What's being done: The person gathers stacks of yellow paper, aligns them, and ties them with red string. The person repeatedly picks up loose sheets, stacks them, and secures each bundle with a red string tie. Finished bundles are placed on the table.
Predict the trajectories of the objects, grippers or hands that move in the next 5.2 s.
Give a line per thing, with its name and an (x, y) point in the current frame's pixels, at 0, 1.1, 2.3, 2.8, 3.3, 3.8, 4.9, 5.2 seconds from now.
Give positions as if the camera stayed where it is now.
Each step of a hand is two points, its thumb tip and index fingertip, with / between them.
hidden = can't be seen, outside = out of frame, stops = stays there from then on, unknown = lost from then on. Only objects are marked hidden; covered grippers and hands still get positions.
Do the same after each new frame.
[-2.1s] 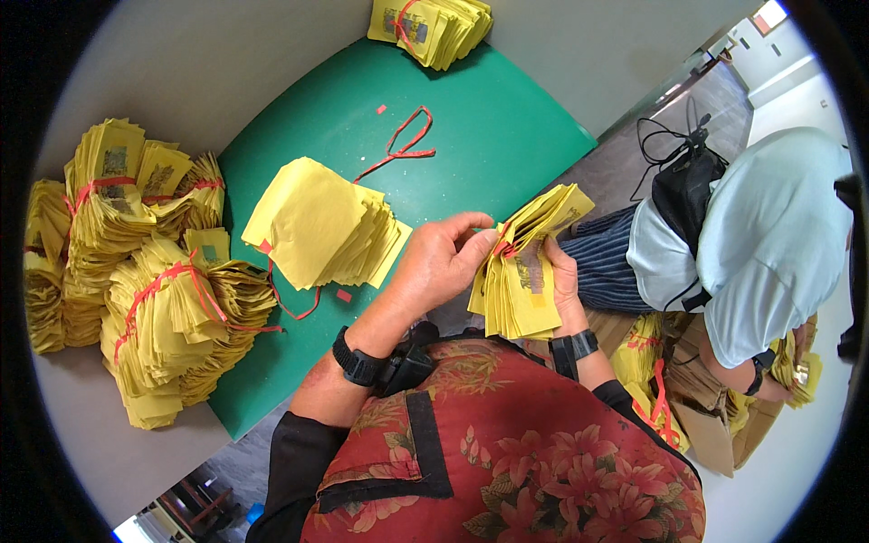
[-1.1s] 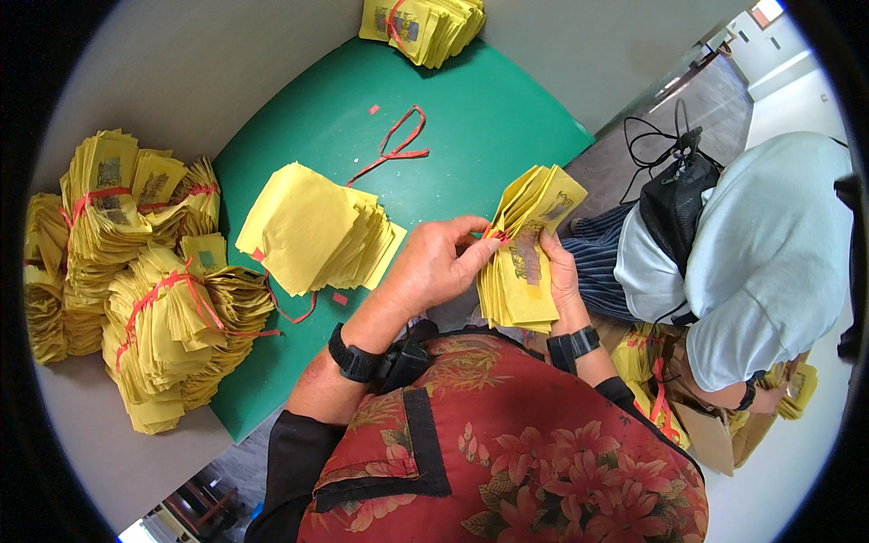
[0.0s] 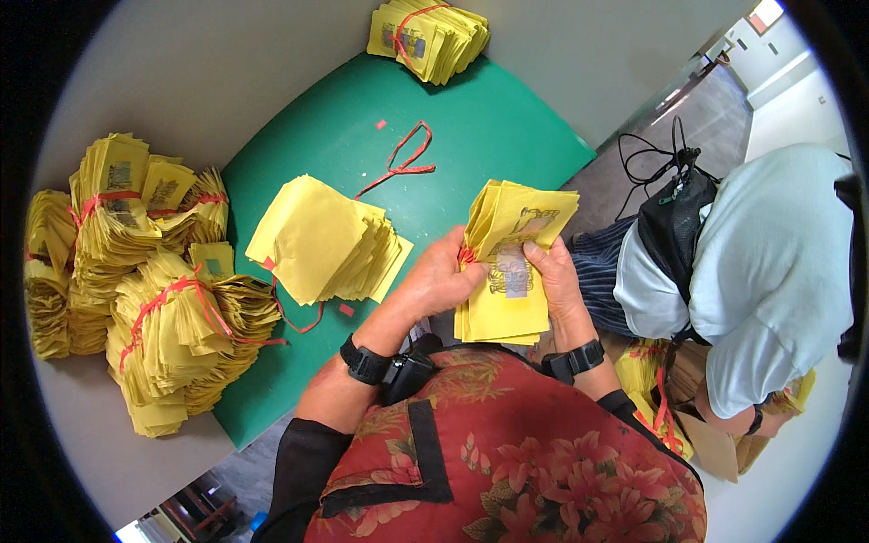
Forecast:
stack of yellow paper: (511, 261) (494, 272) (292, 239) (284, 228) (290, 232) (290, 232) (309, 225) (309, 225)
left hand: (484, 265)/(480, 238) (449, 259)/(448, 226) (268, 285)/(263, 222) (270, 256)/(243, 237) (268, 253)/(236, 246) (267, 251)/(237, 233) (312, 249)/(293, 215) (304, 250)/(281, 213)
right hand: (528, 244)/(526, 220) (517, 231)/(502, 213) (321, 220)/(313, 185) (283, 183)/(298, 160) (291, 194)/(296, 177) (301, 194)/(305, 190) (395, 170)/(396, 147) (467, 158)/(485, 134)

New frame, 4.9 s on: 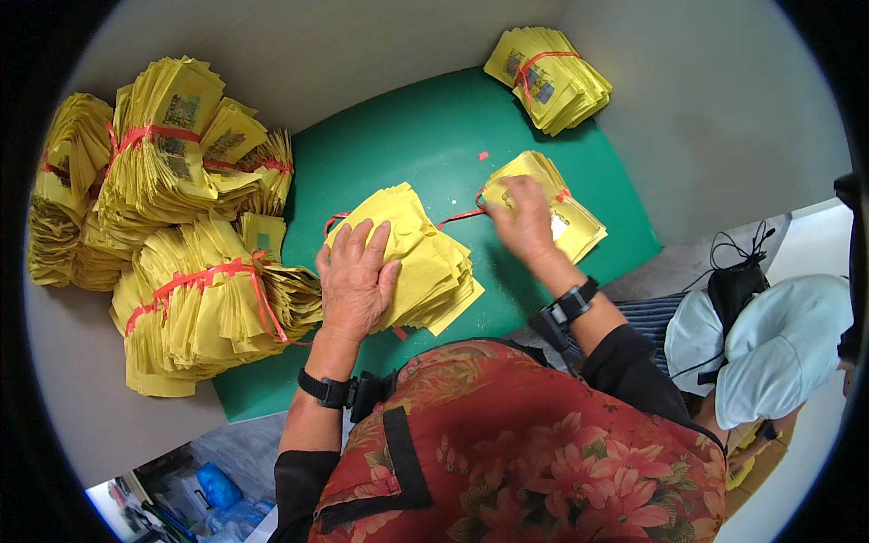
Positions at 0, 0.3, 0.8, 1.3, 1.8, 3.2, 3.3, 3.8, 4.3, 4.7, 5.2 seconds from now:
stack of yellow paper with foil print: (557, 210) (534, 213) (535, 213) (508, 175) (448, 170) (391, 255) (392, 255) (411, 254) stops
left hand: (394, 266)/(385, 225) (391, 268)/(378, 222) (394, 266)/(374, 222) (478, 247)/(459, 205) (488, 183)/(480, 164) (392, 273)/(368, 231) (394, 273)/(371, 232) stops
right hand: (493, 206)/(502, 184) (555, 210)/(575, 191) (555, 212)/(554, 202) (547, 176)/(541, 147) (478, 240)/(489, 179) (391, 262)/(372, 238) (395, 262)/(375, 239) (460, 208)/(453, 196) (472, 208)/(469, 206) (476, 207)/(476, 225) (483, 205)/(479, 218)

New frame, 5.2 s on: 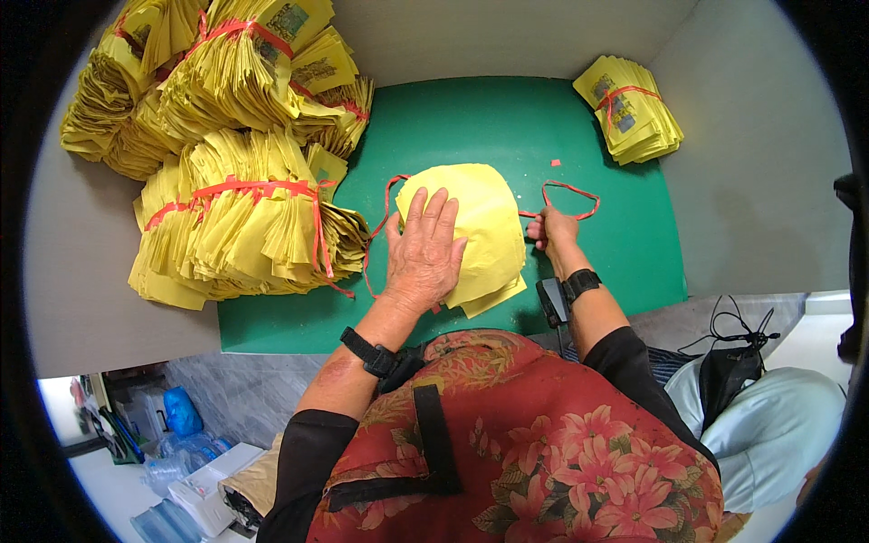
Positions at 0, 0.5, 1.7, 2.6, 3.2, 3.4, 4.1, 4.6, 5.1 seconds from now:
red string: (535, 214) (531, 211) (517, 194) (340, 207) (376, 258) (384, 257) (456, 281) (461, 222) (459, 227)
right hand: (540, 209)/(534, 220) (542, 209)/(538, 212) (528, 202)/(532, 205) (472, 237)/(472, 233) (468, 240)/(467, 236) (462, 238)/(465, 233) (459, 222)/(449, 196) (464, 212)/(462, 220) (469, 217)/(467, 222)

